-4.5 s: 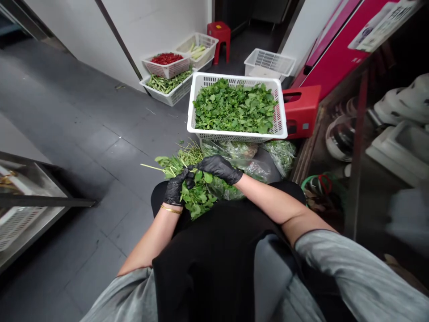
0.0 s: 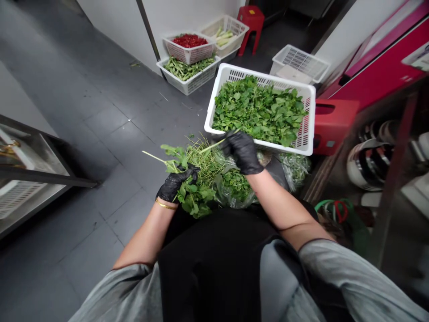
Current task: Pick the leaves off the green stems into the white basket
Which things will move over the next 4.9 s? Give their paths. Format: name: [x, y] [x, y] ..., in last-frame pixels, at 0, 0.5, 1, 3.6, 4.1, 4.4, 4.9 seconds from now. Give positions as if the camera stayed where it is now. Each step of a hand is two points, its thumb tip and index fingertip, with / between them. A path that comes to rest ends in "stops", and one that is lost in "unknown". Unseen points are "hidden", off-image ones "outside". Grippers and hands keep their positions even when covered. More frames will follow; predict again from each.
bunch of leafy green stems: [190, 183] [200, 181] [201, 177] [200, 194] [199, 186] [198, 185] [194, 199]
left hand: [196, 171]/[194, 170] [200, 161]/[203, 158] [205, 163]/[211, 159] [209, 184]/[205, 182] [207, 165]/[208, 169] [213, 165]/[213, 168] [205, 177]/[209, 174]
right hand: [223, 131]/[216, 136] [200, 172]/[198, 167] unknown

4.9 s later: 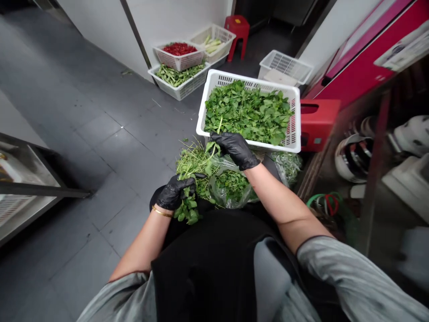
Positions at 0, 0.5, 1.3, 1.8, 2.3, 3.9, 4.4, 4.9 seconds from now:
bunch of leafy green stems: [187, 200] [192, 199] [200, 204] [194, 207] [195, 203] hidden [183, 200] [187, 196]
left hand: [197, 178]/[202, 176] [203, 185]/[198, 173] [197, 189]/[198, 188] [200, 192]/[199, 188] [200, 188]/[198, 185] unknown
right hand: [212, 136]/[208, 138] [207, 162]/[207, 164] [221, 191]/[217, 187] [237, 162]/[235, 162] [250, 114]/[250, 118] unknown

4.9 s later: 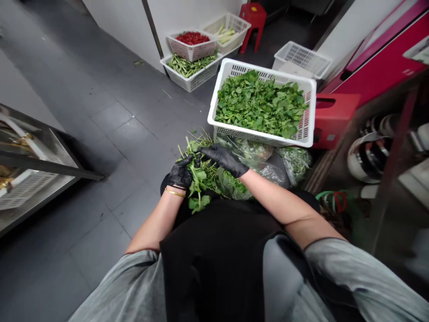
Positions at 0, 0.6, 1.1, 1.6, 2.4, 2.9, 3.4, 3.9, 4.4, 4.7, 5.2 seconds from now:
bunch of leafy green stems: [197, 179] [212, 180] [210, 175] [203, 177] [198, 188] [198, 181] [201, 183] [201, 188] [204, 182] [193, 195] [204, 187]
left hand: [196, 154]/[197, 147] [213, 163]/[212, 161] [218, 167]/[213, 167] [216, 165]/[212, 162] [204, 167]/[203, 165] [207, 167]/[203, 171] [215, 166]/[210, 167] [212, 162]/[207, 164] [218, 168]/[217, 170] [210, 180]/[207, 178] [221, 176]/[214, 178]
right hand: [200, 143]/[200, 152] [209, 172]/[212, 175] [226, 140]/[225, 145] [237, 125]/[236, 117] [225, 141]/[224, 137] [210, 156]/[213, 161] [216, 159]/[216, 165] [225, 145]/[220, 154] [208, 150]/[201, 159] [226, 128]/[218, 134] [213, 165]/[223, 166]

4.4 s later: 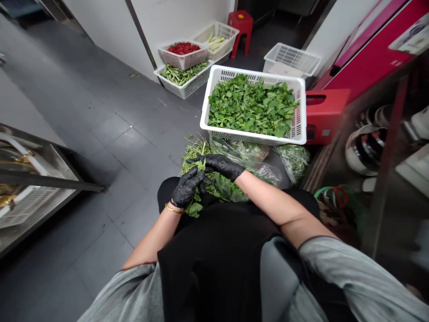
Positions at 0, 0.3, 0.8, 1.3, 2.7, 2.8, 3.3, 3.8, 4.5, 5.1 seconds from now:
bunch of leafy green stems: [196, 188] [187, 201] [196, 192] [199, 188] [187, 186] [194, 190] [204, 183] [192, 176] [202, 177] [205, 176]
left hand: [209, 173]/[210, 175] [202, 185]/[201, 184] [212, 181]/[207, 183] [206, 171]/[206, 170] [199, 164]/[204, 166] [211, 173]/[212, 175] [209, 184]/[207, 183] [200, 176]/[200, 175] [206, 172]/[206, 176] [212, 176]/[211, 171]
right hand: [199, 156]/[194, 165] [214, 134]/[207, 139] [204, 171]/[215, 171] [202, 176]/[208, 184] [229, 116]/[228, 115] [206, 157]/[205, 160] [210, 171]/[205, 165] unknown

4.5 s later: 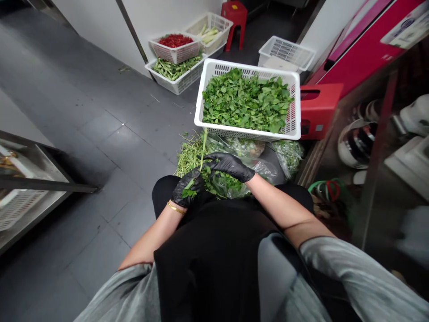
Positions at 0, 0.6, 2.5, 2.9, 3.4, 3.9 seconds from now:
clear plastic bag of greens: [229, 182] [229, 182] [239, 175] [238, 172] stops
left hand: [200, 171]/[200, 175] [206, 175]/[206, 170] [221, 164]/[221, 157] [217, 158]/[215, 152] stops
right hand: [205, 168]/[203, 166] [199, 186]/[199, 186] [236, 174]/[236, 169] [225, 169]/[224, 162] [229, 173]/[225, 166] [240, 170]/[238, 165]

